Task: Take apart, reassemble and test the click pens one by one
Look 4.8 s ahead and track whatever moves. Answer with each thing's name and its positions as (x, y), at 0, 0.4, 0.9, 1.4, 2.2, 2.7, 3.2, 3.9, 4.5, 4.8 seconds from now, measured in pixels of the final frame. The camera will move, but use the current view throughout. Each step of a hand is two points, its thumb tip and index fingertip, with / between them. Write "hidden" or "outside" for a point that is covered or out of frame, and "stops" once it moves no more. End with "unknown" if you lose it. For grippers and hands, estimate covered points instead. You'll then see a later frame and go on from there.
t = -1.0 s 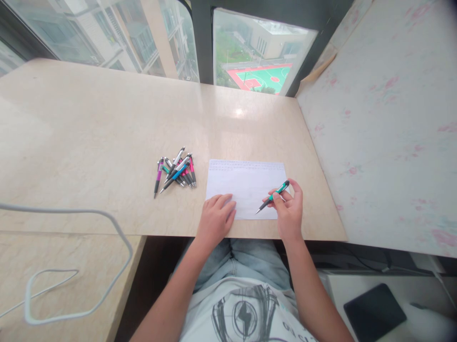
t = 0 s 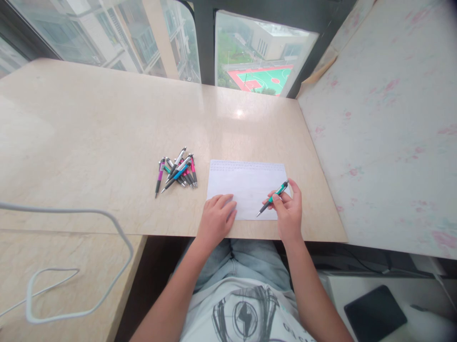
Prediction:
green click pen: (274, 197) (275, 197) (274, 196) (265, 180) (254, 170) stops
right hand: (275, 195)/(288, 182) (277, 194)/(288, 180) (273, 190)/(273, 189) (259, 170)/(259, 176) (241, 163)/(245, 174) stops

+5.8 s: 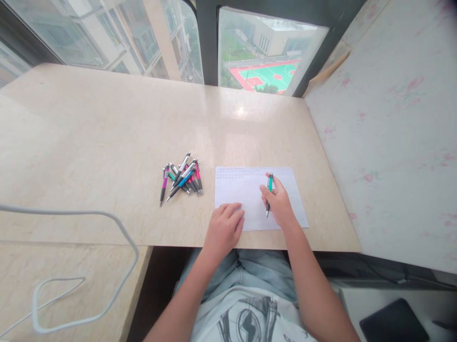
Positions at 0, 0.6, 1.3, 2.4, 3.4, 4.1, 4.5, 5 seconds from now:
green click pen: (269, 194) (282, 205) (281, 203) (320, 197) (342, 199) (345, 198) (344, 198) (348, 201)
right hand: (262, 186)/(266, 175) (275, 194)/(279, 182) (274, 198)/(276, 187) (320, 202)/(319, 198) (345, 206)/(342, 203) (346, 204)/(346, 203) (347, 205)/(347, 203) (295, 200)/(292, 197)

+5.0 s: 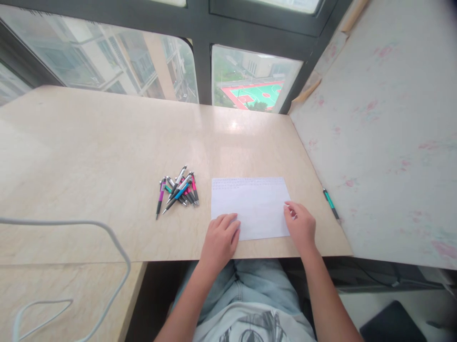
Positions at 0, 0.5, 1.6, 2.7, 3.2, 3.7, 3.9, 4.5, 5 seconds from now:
blue click pen: (177, 197) (177, 197) (197, 195) (225, 221) (226, 229) (227, 226) (225, 225) stops
left hand: (237, 230)/(242, 226) (193, 215)/(194, 208) (194, 216)/(192, 208) (247, 226)/(245, 219) (242, 228)/(243, 223) (240, 222)/(243, 223) (238, 222)/(240, 222) (238, 223)/(238, 220) (237, 222)/(237, 220)
right hand: (287, 207)/(284, 205) (262, 214)/(263, 211) (269, 213)/(267, 219) (255, 220)/(248, 231) (259, 217)/(253, 232) (255, 221)/(256, 236) (252, 225)/(250, 223) (255, 220)/(253, 225) (253, 224)/(252, 218)

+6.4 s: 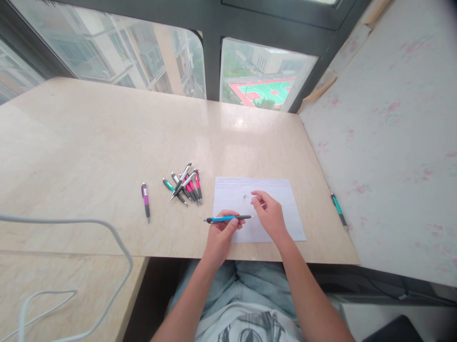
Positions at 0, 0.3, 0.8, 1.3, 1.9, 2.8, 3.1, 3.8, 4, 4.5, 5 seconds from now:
blue click pen: (224, 219) (228, 221) (224, 218) (224, 218) (227, 222) (233, 219) stops
black rubber pen grip: hidden hidden (261, 215) (254, 194) (250, 199) stops
black pen front tube: hidden hidden (246, 217) (246, 217) (248, 222) (256, 221) stops
right hand: (255, 199)/(250, 196) (250, 219)/(249, 221) (264, 214)/(262, 215) (254, 195)/(251, 194) (251, 220)/(247, 222) (256, 221)/(255, 222) (262, 219)/(260, 222) (263, 217)/(261, 221) (261, 222)/(261, 221) (260, 224)/(260, 216) (261, 221)/(258, 215)

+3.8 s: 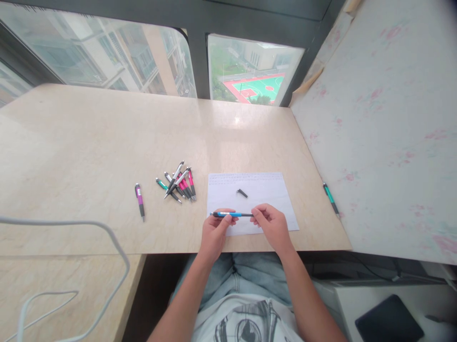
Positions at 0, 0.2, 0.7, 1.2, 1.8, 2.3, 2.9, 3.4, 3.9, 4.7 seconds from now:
blue click pen: (226, 215) (225, 213) (226, 214) (224, 213) (224, 213) (223, 212) (218, 210) (219, 210) (214, 210) (218, 211)
black pen front tube: (248, 215) (248, 214) (249, 214) (245, 214) (245, 213) (246, 212) (266, 203) (262, 207) (265, 198) (246, 194)
left hand: (231, 215)/(233, 212) (231, 215)/(233, 212) (230, 215)/(232, 211) (228, 214)/(230, 211) (227, 214)/(230, 210) (226, 213)/(229, 210) (220, 211)/(223, 208) (221, 211)/(223, 208) (216, 211)/(219, 207) (221, 212)/(223, 208)
right hand: (254, 209)/(253, 214) (253, 214)/(252, 213) (251, 216)/(251, 209) (252, 213)/(250, 207) (252, 211)/(249, 213) (253, 211)/(251, 211) (271, 206)/(270, 203) (269, 209)/(267, 206) (269, 201)/(268, 199) (259, 195)/(252, 201)

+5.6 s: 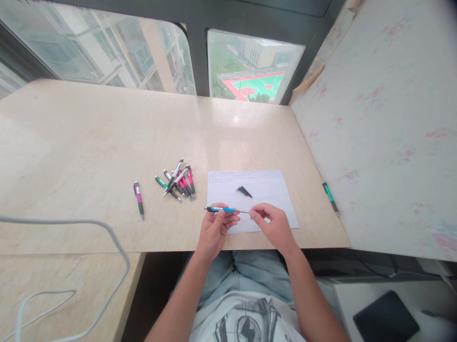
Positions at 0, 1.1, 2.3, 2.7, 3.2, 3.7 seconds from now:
thin pen ink refill: (244, 212) (249, 209) (255, 193) stops
left hand: (224, 210)/(226, 208) (225, 210)/(228, 207) (231, 212)/(233, 210) stops
right hand: (252, 212)/(250, 215) (258, 203)/(253, 206) (249, 204)/(242, 209) (243, 212)/(240, 215) (262, 196)/(262, 197) (256, 202)/(253, 201)

